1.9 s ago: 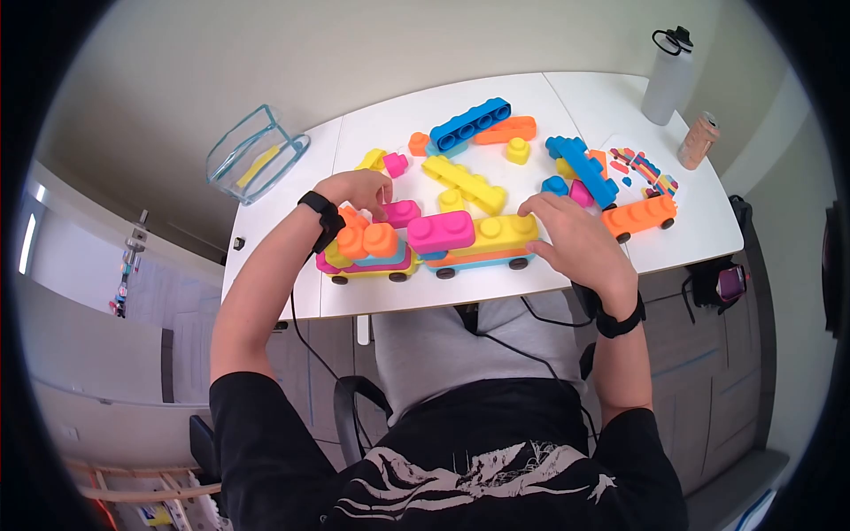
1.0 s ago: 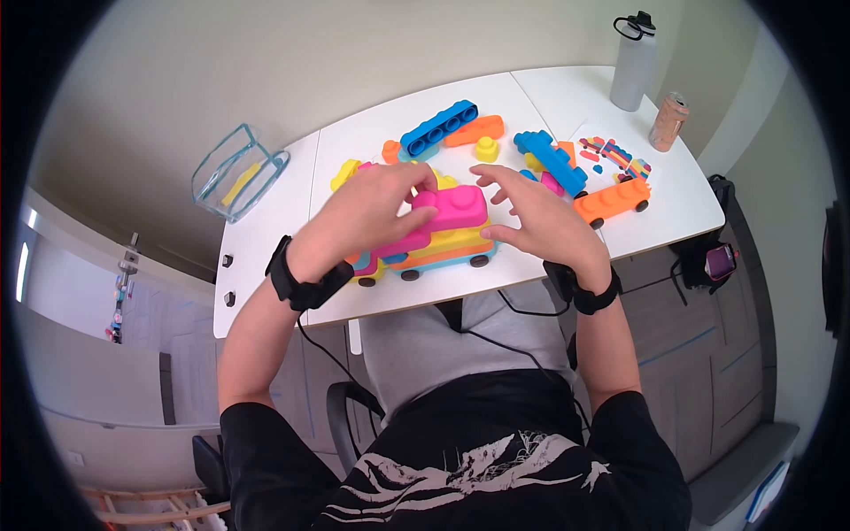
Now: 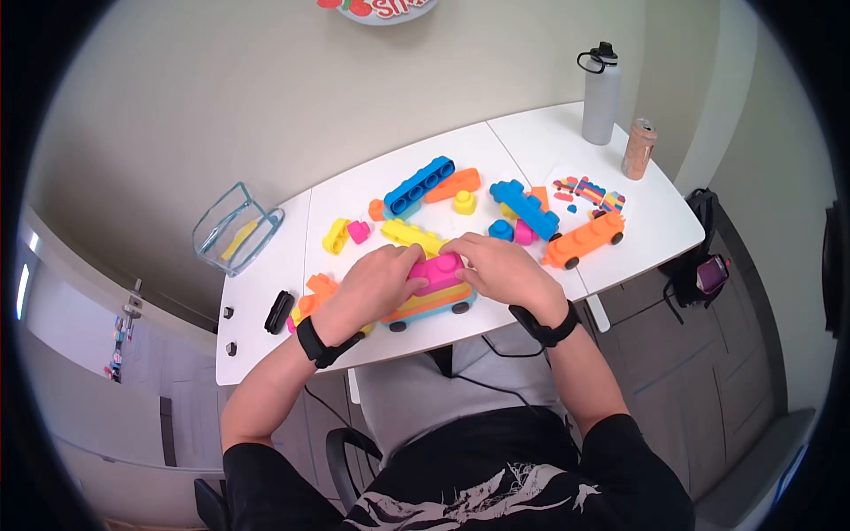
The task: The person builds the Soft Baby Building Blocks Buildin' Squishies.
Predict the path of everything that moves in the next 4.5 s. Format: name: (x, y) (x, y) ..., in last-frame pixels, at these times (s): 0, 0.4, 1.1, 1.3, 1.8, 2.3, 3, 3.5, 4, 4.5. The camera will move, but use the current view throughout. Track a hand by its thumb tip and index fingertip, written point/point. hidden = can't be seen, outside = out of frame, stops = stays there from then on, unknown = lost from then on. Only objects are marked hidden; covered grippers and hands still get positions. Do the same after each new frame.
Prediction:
pink two-stud block: (437, 272) (469, 268) stops
long blue four-stud block: (420, 185) (420, 185) (421, 183) (420, 191) (427, 232) (430, 257) (438, 258) (443, 259) (449, 261) (455, 259)
left hand: (421, 283)/(413, 260) (399, 223)/(391, 212) (397, 201)/(390, 187) (384, 199)/(381, 185) (379, 260)/(384, 223) (393, 289)/(388, 247) (407, 293)/(398, 251) (406, 291)/(403, 251) (415, 296)/(411, 248) (330, 215)/(345, 210)
right hand: (460, 268)/(446, 250) (486, 259)/(475, 236) (494, 256)/(482, 235) (490, 262)/(480, 239) (470, 224)/(474, 196) (472, 254)/(465, 218) (478, 255)/(464, 223) (482, 257)/(470, 225) (485, 247)/(483, 226) (504, 242)/(501, 222)

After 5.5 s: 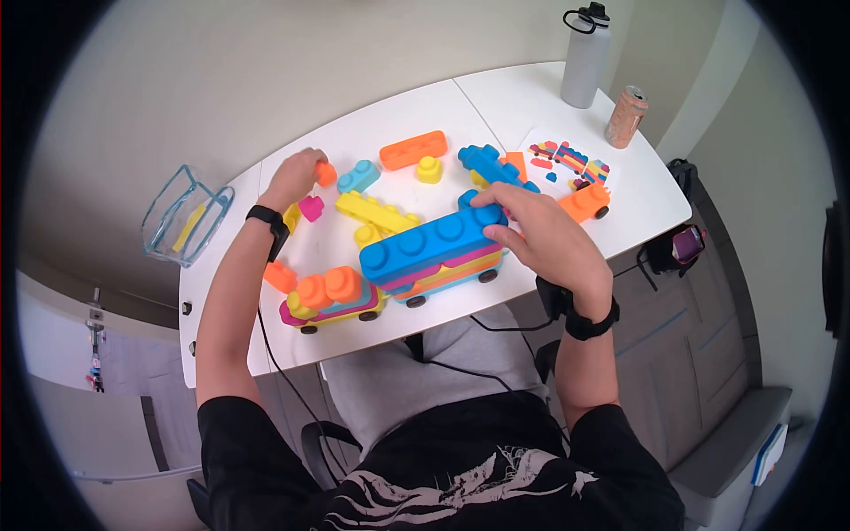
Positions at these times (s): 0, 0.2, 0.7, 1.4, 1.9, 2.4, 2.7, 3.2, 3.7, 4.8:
pink two-stud block: (467, 256) (467, 256) (467, 256) (467, 256) (441, 269) (428, 274) (399, 282) (379, 290) (378, 293) (375, 277)
long blue four-stud block: (433, 244) (433, 244) (433, 244) (433, 244) (405, 256) (390, 259) (357, 269) (339, 275) (348, 275) (347, 262)
small orange one-stud block: (325, 174) (312, 151) (365, 259) (359, 261) (334, 266) (318, 272) (294, 282) (287, 289) (259, 283) (256, 286)
multicolored block train: (396, 284) (396, 284) (396, 284) (396, 284) (375, 298) (363, 301) (343, 306) (333, 311) (345, 308) (335, 308)
orange wheeled train base: (584, 202) (584, 202) (584, 202) (584, 202) (584, 202) (584, 202) (574, 214) (565, 213) (521, 246) (476, 262)
left hand: (314, 171)/(323, 157) (302, 150)/(310, 129) (348, 259)/(369, 228) (356, 274)/(364, 235) (333, 278)/(337, 242) (321, 287)/(323, 251) (289, 296)/(296, 263) (293, 306)/(296, 266) (345, 306)/(343, 233) (362, 290)/(347, 246)
right hand: (488, 226)/(483, 200) (484, 226)/(480, 200) (479, 227)/(477, 202) (470, 235)/(466, 205) (476, 242)/(463, 208) (473, 255)/(465, 219) (553, 218)/(553, 192) (562, 219)/(567, 200) (522, 247)/(536, 236) (506, 253)/(489, 215)

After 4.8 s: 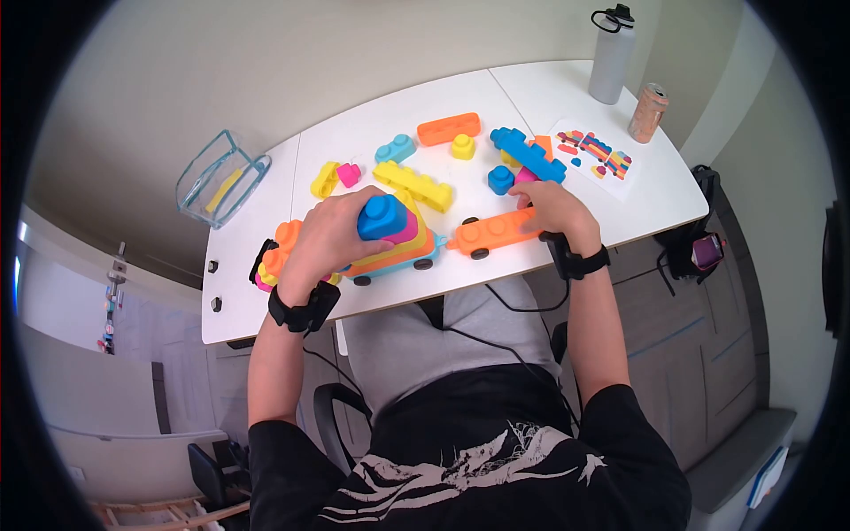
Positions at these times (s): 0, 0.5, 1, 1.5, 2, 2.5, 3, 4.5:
pink two-stud block: (402, 232) (405, 234) (390, 240) (360, 251) (345, 259) hidden hidden hidden
long blue four-stud block: (377, 218) (382, 219) (371, 225) (341, 236) (324, 246) (296, 250) stops
small orange one-stud block: (288, 234) (290, 234) (280, 239) (268, 246) (254, 255) stops
multicolored block train: (361, 262) (367, 260) (359, 264) (277, 280) (264, 282) (278, 274) stops
orange wheeled train base: (498, 231) (486, 233) (476, 238) (452, 243) (435, 252) stops
orange two-stud block: hidden hidden hidden hidden hidden (296, 214) (317, 236) (430, 217)
left hand: (389, 242)/(379, 201) (393, 243)/(384, 204) (373, 250)/(368, 212) (338, 255)/(330, 218) (323, 269)/(318, 226) (213, 219)/(220, 196) (274, 230)/(306, 232) (382, 250)/(414, 242)
right hand: (527, 228)/(514, 191) (511, 228)/(503, 196) (510, 229)/(495, 203) (503, 238)/(491, 212) (483, 251)/(473, 223) (480, 223)/(466, 201) (489, 227)/(473, 211) (454, 229)/(441, 184)

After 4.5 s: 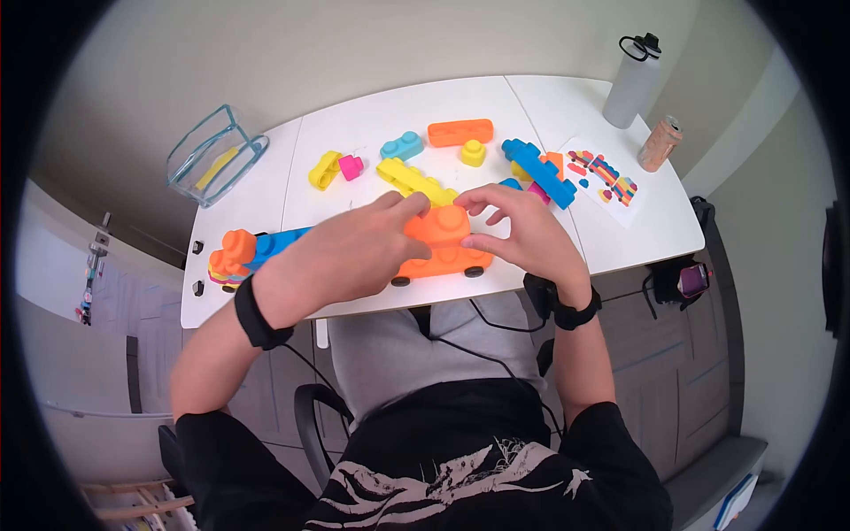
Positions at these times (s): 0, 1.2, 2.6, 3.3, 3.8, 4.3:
orange two-stud block: (437, 226) (480, 211) stops
blue three-stud block: (539, 171) (536, 167) (396, 252) (410, 263) (404, 266) (404, 266)
left hand: (386, 257)/(421, 252) (313, 291)/(320, 268) (348, 296)/(363, 258) (383, 294)/(383, 252) stops
right hand: (464, 242)/(456, 193) (555, 179)/(573, 164) (454, 254)/(441, 224) (454, 262)/(441, 235) (495, 196)/(494, 172) (526, 166)/(519, 153)

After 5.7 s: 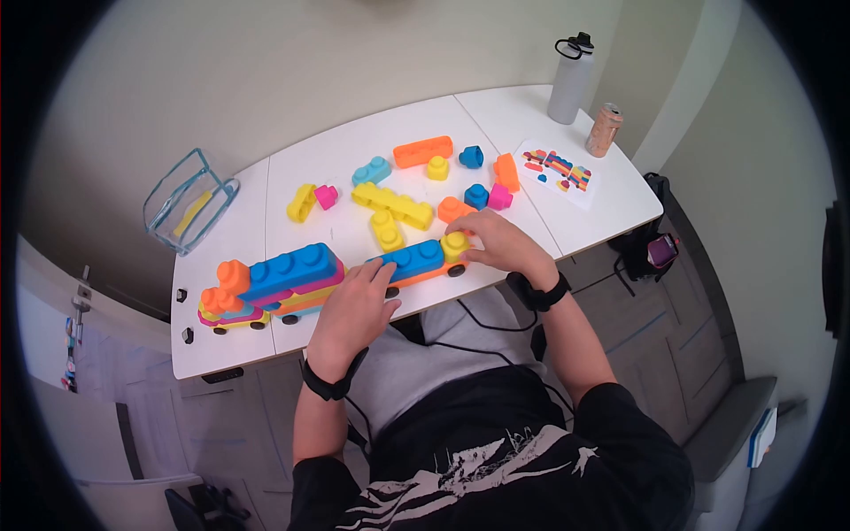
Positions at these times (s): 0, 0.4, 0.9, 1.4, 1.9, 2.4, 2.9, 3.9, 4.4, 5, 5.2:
orange two-stud block: (454, 210) (460, 216) (463, 200) (437, 242) (427, 250) stops
small yellow one-stud block: (454, 246) (447, 263) stops
orange two-stud block: (506, 173) (506, 173) (506, 173) (506, 173) (506, 173) (508, 169) (436, 208) (391, 255) (391, 258) (377, 266) (377, 266)
left hand: (393, 300)/(391, 263) (396, 311)/(398, 268) (385, 318)/(384, 279) (384, 301)/(374, 279) (382, 299)/(373, 278) (383, 305)/(378, 270) (390, 263)/(387, 226) (369, 261)/(362, 240) (368, 265)/(364, 246) (384, 280)/(388, 245) (380, 280)/(382, 246)
right hand: (465, 258)/(452, 232) (461, 224)/(454, 203) (480, 211)/(472, 187) (460, 244)/(438, 225) (463, 230)/(450, 211) (506, 181)/(517, 172) (465, 224)/(461, 208) (456, 239)/(453, 219) (456, 241)/(452, 222) (453, 234)/(451, 211) (473, 211)/(476, 194)

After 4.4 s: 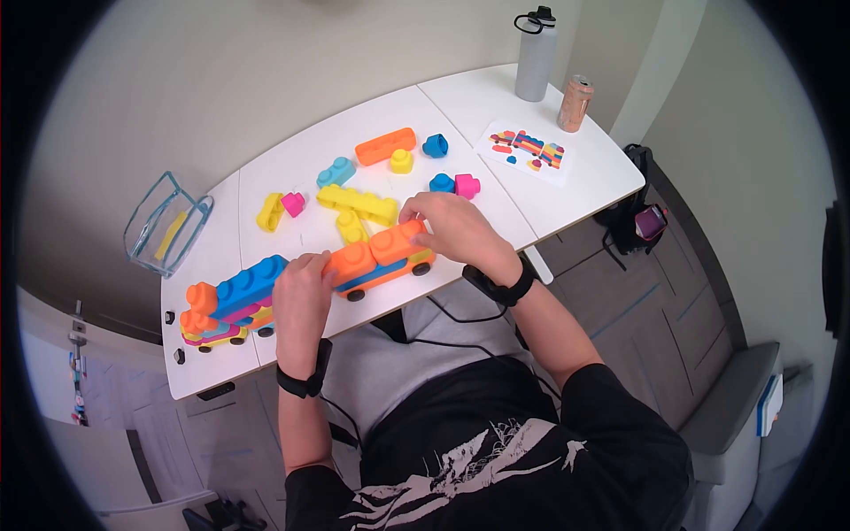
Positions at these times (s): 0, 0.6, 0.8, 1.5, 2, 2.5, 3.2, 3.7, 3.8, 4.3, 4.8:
orange two-stud block: (349, 262) (333, 273) stops
yellow two-stud block: (351, 227) (351, 227) (351, 227) (353, 230) (343, 227) (307, 232) (322, 255) (320, 260) stops
left hand: (331, 271)/(325, 252) (347, 285)/(345, 249) (343, 285)/(340, 250) (328, 283)/(327, 250) (318, 283)/(313, 253) (298, 274)/(283, 238) (305, 284)/(299, 238) (313, 290)/(299, 249) (311, 291)/(296, 248) (318, 294)/(299, 253) (330, 308)/(313, 245)
right hand: (417, 236)/(411, 217) (411, 230)/(407, 206) (432, 203)/(434, 185) (366, 235)/(355, 226) (358, 229)/(349, 214) (338, 220)/(318, 212) (351, 241)/(331, 236) (350, 246)/(328, 241) (349, 247)/(328, 242) (345, 249)/(326, 244) (403, 163)/(391, 148)

